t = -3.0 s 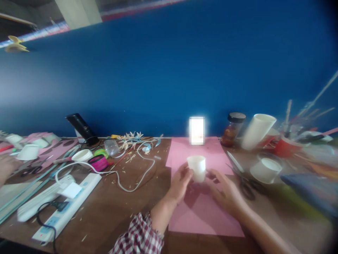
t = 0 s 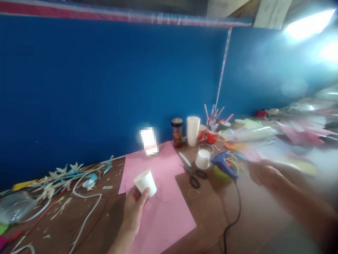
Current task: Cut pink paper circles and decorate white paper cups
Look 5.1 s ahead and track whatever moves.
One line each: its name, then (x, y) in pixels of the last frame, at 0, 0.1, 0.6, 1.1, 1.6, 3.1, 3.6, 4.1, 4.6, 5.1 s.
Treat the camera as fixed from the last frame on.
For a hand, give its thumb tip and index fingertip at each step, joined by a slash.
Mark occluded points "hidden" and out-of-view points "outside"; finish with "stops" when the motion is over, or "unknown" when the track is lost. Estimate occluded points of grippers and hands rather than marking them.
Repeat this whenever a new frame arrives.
white paper cup: (146, 184) (146, 184) (146, 184) (146, 185) (146, 185) (145, 185) (147, 186) (151, 187) (153, 187) (154, 189)
white pen with green end: (185, 159) (185, 159) (185, 159) (183, 157) (180, 154) (170, 186) (171, 183) (171, 180) stops
left hand: (150, 187)/(146, 181) (149, 187)/(146, 180) (149, 187)/(147, 182) (148, 188)/(146, 182) (148, 187)/(145, 182) (144, 186)/(144, 183) (150, 190)/(148, 182) (152, 192)/(152, 182) (154, 194)/(152, 181) (157, 196)/(152, 183)

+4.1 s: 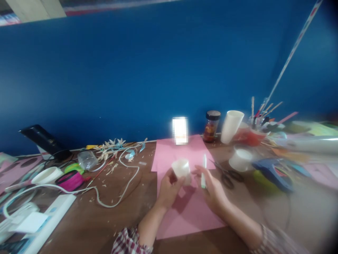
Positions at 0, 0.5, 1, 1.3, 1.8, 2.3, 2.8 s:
left hand: (184, 176)/(183, 168) (186, 178)/(184, 167) (189, 182)/(183, 168) (187, 180)/(180, 166) (184, 179)/(172, 162) stops
right hand: (199, 180)/(195, 169) (191, 185)/(195, 166) (190, 186)/(192, 168) (192, 185)/(192, 167) (193, 180)/(194, 167) (195, 182)/(193, 169) (196, 182)/(193, 169)

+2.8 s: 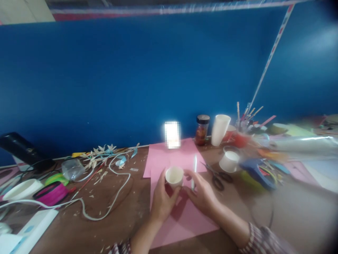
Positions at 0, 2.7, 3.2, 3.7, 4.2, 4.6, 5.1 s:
small white cup with green decoration: hidden hidden hidden (58, 143) (155, 151) (155, 152) (156, 149)
pink paper circle: hidden hidden hidden (29, 144) (117, 145) (152, 146) (155, 143)

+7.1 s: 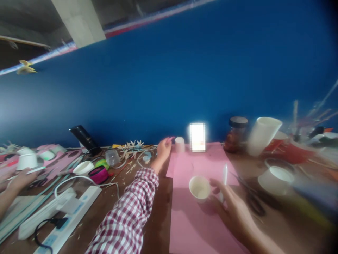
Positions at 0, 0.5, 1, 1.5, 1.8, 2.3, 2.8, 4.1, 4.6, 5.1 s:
pink paper circle: (170, 140) hidden hidden hidden hidden hidden hidden (180, 145) (180, 145) (178, 142)
left hand: (170, 142)/(171, 138) (179, 141)/(181, 135) (179, 139)/(179, 136) (180, 143)/(183, 139) (180, 145)/(182, 141) (168, 144)/(168, 141) (168, 150)/(167, 147) (175, 150)/(178, 147) (185, 154)/(169, 139) (183, 151)/(167, 138)

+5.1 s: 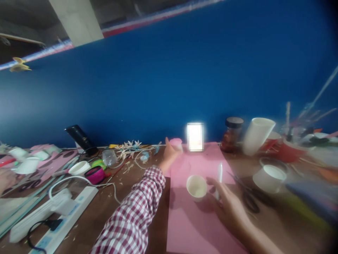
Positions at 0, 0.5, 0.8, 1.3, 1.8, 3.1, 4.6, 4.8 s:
white paper cup: (196, 188) (197, 188) (197, 187) (198, 187) (191, 185) (188, 183) (186, 181) (186, 181)
white pen with green end: (219, 180) (219, 179) (219, 181) (221, 181) (218, 185) (218, 187) (224, 197) (223, 196)
left hand: (180, 150)/(165, 138) (173, 155)/(164, 144) (191, 197)/(186, 171) (208, 200)/(201, 178) (198, 192)/(190, 177) (188, 180)/(193, 181) (179, 174)/(188, 179) (179, 174)/(188, 179)
right hand: (211, 193)/(208, 181) (210, 194)/(207, 181) (209, 194)/(206, 181) (210, 192)/(209, 179) (215, 196)/(208, 181) (214, 196)/(208, 182) (223, 197)/(214, 188) (220, 196)/(213, 188)

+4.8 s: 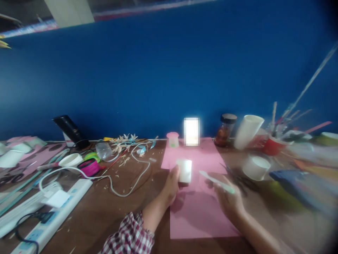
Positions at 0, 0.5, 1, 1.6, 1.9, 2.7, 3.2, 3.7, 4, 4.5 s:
white pen with green end: (218, 183) (219, 187) (218, 188) (254, 171) (232, 177) (210, 195) (221, 187) (214, 184) (221, 182) (218, 188)
left hand: (178, 164)/(185, 170) (181, 165)/(186, 171) (185, 167)/(188, 171) (180, 165)/(185, 168) (180, 165)/(184, 166) (181, 167)/(187, 170) (185, 170)/(189, 171) (185, 169)/(185, 163) (185, 169)/(187, 165) (188, 170)/(191, 168)
right hand: (216, 182)/(209, 176) (210, 181)/(212, 183) (210, 181)/(209, 179) (242, 164)/(238, 164) (222, 175)/(216, 169) (213, 198)/(202, 193) (210, 182)/(204, 173) (207, 183)/(203, 174) (210, 179)/(207, 169) (205, 180)/(205, 177)

